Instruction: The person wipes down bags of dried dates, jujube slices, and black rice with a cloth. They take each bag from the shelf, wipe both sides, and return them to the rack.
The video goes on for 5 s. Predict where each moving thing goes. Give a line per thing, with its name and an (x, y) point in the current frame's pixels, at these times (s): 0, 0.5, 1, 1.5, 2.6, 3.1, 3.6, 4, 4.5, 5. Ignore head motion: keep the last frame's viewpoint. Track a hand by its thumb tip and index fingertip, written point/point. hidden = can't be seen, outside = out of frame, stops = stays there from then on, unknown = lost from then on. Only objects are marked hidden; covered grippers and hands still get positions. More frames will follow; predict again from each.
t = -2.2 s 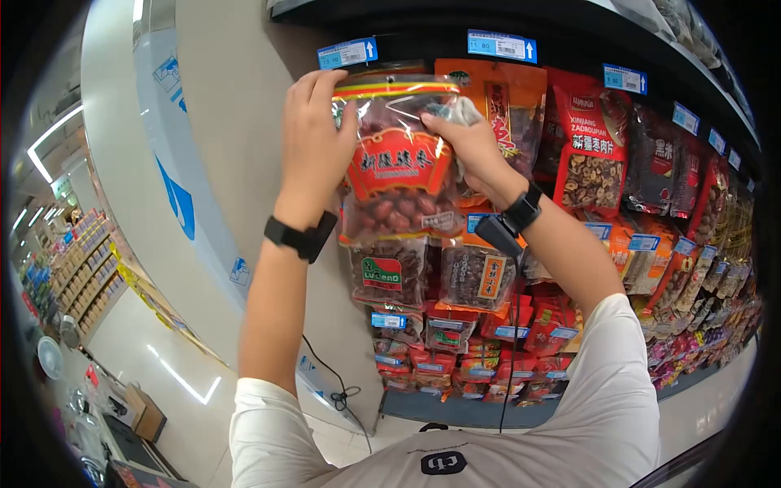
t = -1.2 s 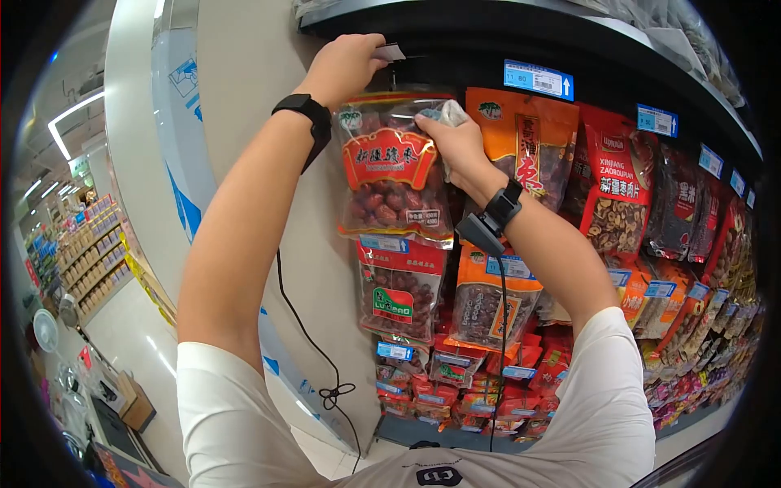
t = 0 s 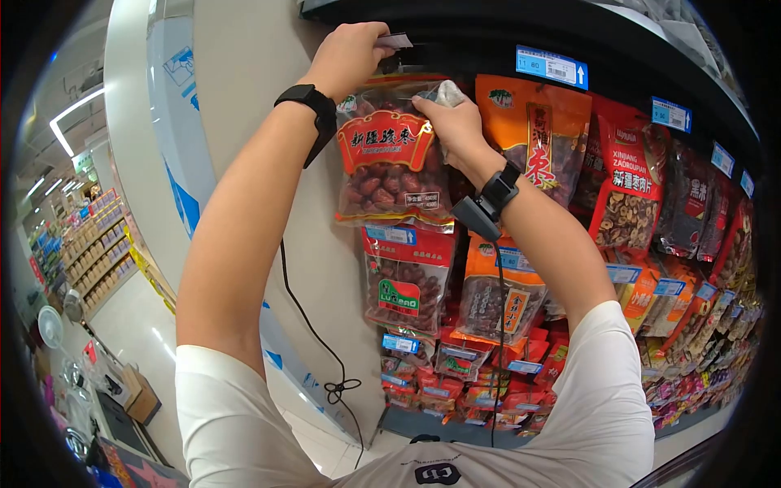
orange bag of dates: (535, 140) (535, 140) (535, 140) (535, 140) (562, 163) (559, 224) (505, 318) (504, 330) (533, 346) (562, 374)
white cloth: (447, 95) (448, 99) (463, 129) (539, 239) (601, 208) (591, 290) (552, 360) (497, 385) (549, 391) (581, 366)
blue and white price tag: (393, 41) (392, 47) (383, 58) stops
left hand: (391, 47)/(384, 40) (386, 51)/(380, 48) (400, 90)/(395, 54) (459, 160)/(461, 145) (537, 196)/(508, 180) (528, 280)/(505, 242) (487, 363)/(472, 325) (481, 366)/(473, 339) (509, 372)/(501, 352) (539, 401)/(532, 378)
right hand: (414, 100)/(423, 97) (421, 104)/(431, 106) (434, 138)/(466, 127) (522, 233)/(543, 212) (573, 207)/(600, 189) (558, 287)/(597, 261) (524, 356)/(564, 331) (494, 386)/(500, 350) (536, 398)/(549, 366) (571, 367)/(581, 339)

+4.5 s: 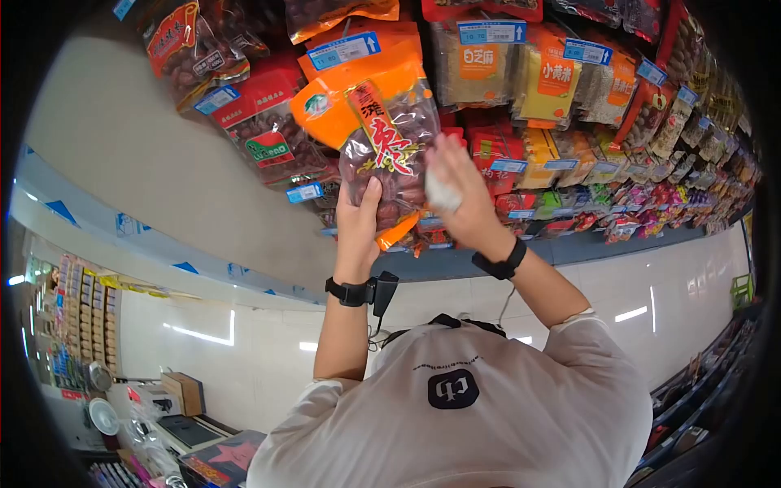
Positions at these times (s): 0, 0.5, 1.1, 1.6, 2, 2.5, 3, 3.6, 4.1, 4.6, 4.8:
orange bag of dates: (381, 137) (444, 164) (466, 164) (462, 164) (439, 164) (426, 148) (405, 148) (392, 162) (399, 153) (423, 149) (444, 150)
white cloth: (441, 189) (482, 152) (495, 134) (495, 133) (474, 157) (405, 183) (375, 167) (419, 121) (412, 148) (441, 200) (434, 236)
left hand: (375, 178)/(366, 159) (442, 205)/(427, 179) (462, 217)/(452, 189) (465, 215)/(456, 200) (455, 219)/(446, 202) (420, 224)/(413, 206) (398, 217)/(393, 201) (393, 209)/(387, 195) (398, 199)/(395, 184) (406, 171)/(417, 170) (420, 169)/(435, 168)
right hand: (430, 201)/(424, 157) (467, 155)/(468, 118) (484, 138)/(487, 99) (482, 144)/(478, 100) (462, 164)/(452, 122) (397, 202)/(375, 158) (367, 178)/(356, 139) (406, 132)/(402, 101) (399, 165)/(389, 133) (442, 207)/(436, 164) (447, 228)/(427, 201)

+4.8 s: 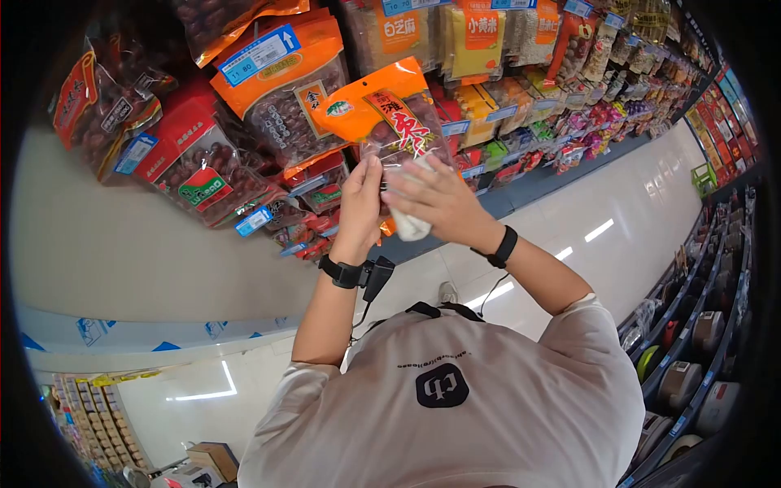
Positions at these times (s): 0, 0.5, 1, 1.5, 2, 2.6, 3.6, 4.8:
orange bag of dates: (393, 132) (396, 142) (418, 122) (487, 123) (431, 146) (380, 153) (354, 162) (349, 152)
white cloth: (409, 223) (440, 185) (481, 155) (489, 184) (475, 166) (458, 145) (413, 165) (378, 242)
left hand: (371, 158)/(386, 152) (388, 149)/(402, 145) (440, 166)/(439, 152) (472, 211)/(479, 169) (398, 173)/(398, 148) (377, 197)/(355, 168) (361, 201)/(346, 176) (358, 184)/(351, 169)
right hand: (417, 210)/(391, 190) (439, 191)/(416, 166) (467, 154)/(472, 124) (491, 152)/(487, 131) (451, 151)/(430, 141) (429, 148)/(431, 133) (402, 183)/(398, 131) (386, 233)/(361, 201)

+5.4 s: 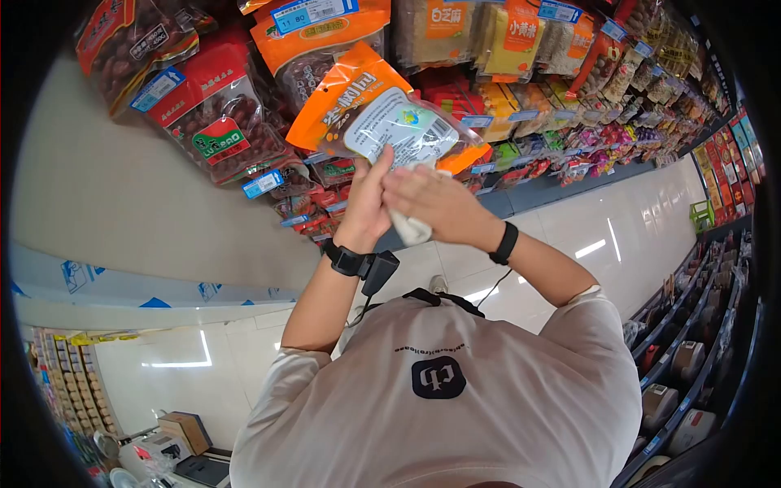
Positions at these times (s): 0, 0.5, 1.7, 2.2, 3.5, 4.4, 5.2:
orange bag of dates: (384, 122) (398, 127) (414, 158) (418, 169) (409, 187) (353, 133) (367, 149)
white cloth: (411, 227) (436, 182) (415, 143) (412, 126) (440, 172) (472, 123) (426, 109)
left hand: (388, 149)/(385, 139) (423, 171)/(407, 144) (418, 209)/(412, 184) (410, 210)/(409, 190) (393, 196)/(400, 169) (349, 156)/(354, 140) (373, 185)/(368, 157)
right hand: (417, 223)/(385, 197) (432, 185)/(428, 132) (406, 152)/(395, 104) (402, 138)/(391, 97) (441, 190)/(431, 165) (454, 109)/(451, 109) (407, 104)/(413, 77)

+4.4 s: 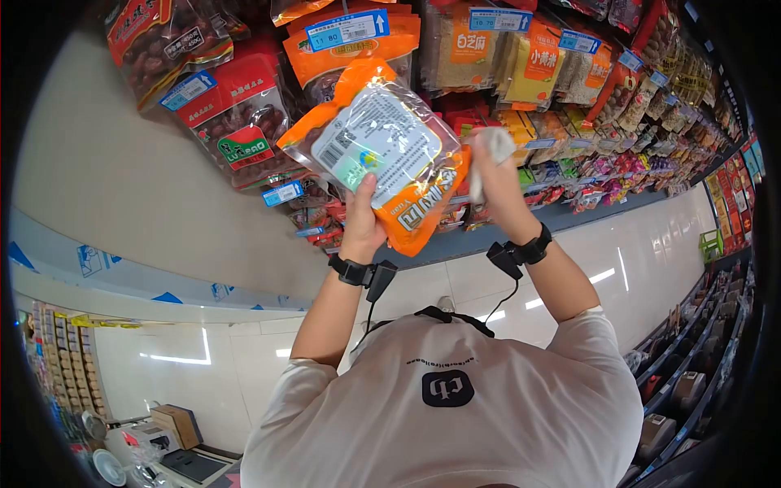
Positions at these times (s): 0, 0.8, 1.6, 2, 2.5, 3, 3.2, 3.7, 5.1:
orange bag of dates: (376, 152) (385, 171) (379, 175) (378, 168) (369, 174) (430, 180) (431, 203) (431, 183) (412, 191)
white cloth: (491, 151) (447, 135) (419, 173) (442, 162) (450, 158) (484, 158) (487, 157) (496, 177) (495, 160)
left hand: (371, 175)/(376, 160) (392, 205)/(389, 178) (384, 204)/(379, 182) (394, 197)/(380, 170) (379, 202)/(368, 178) (404, 226)/(387, 179) (401, 212)/(425, 195) (367, 167)/(334, 133) (372, 172)/(374, 165)
right hand: (474, 137)/(471, 137) (429, 129)/(437, 102) (408, 185)/(415, 139) (433, 159)/(437, 122) (446, 155)/(441, 128) (477, 143)/(460, 139) (488, 159)/(463, 167) (465, 194)/(454, 160) (468, 150)/(465, 144)

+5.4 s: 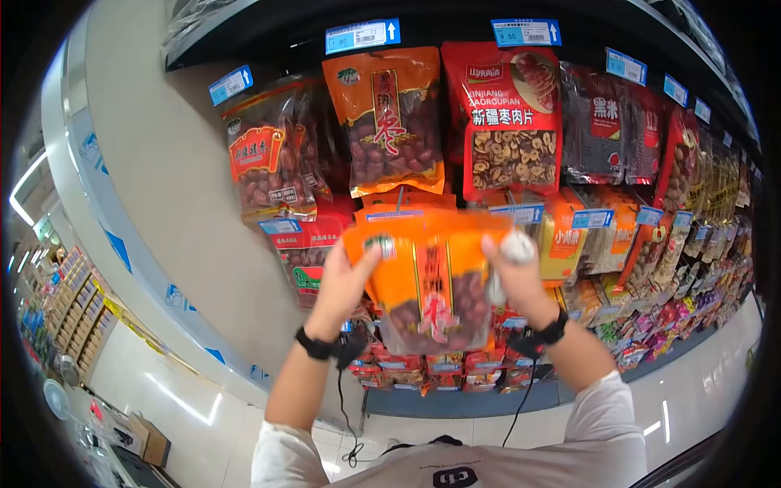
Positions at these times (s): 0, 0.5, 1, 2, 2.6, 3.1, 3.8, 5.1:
orange bag of dates: (430, 283) (394, 147) (389, 128) (393, 182) stops
white cloth: (516, 250) (469, 96) (451, 74) (494, 280) (515, 442) (514, 450) (494, 419) (507, 366)
left hand: (378, 249)/(373, 227) (327, 77)/(342, 80) (330, 64)/(340, 67) (377, 272)/(379, 265) outside (365, 467)/(365, 467) (491, 426)/(490, 408) (505, 365)/(506, 369)
right hand: (482, 245)/(488, 249) (434, 78)/(434, 83) (421, 62)/(424, 63) (489, 270)/(493, 254) (520, 431)/(529, 429) (520, 438)/(523, 440) (511, 400)/(502, 401) (521, 374)/(522, 350)

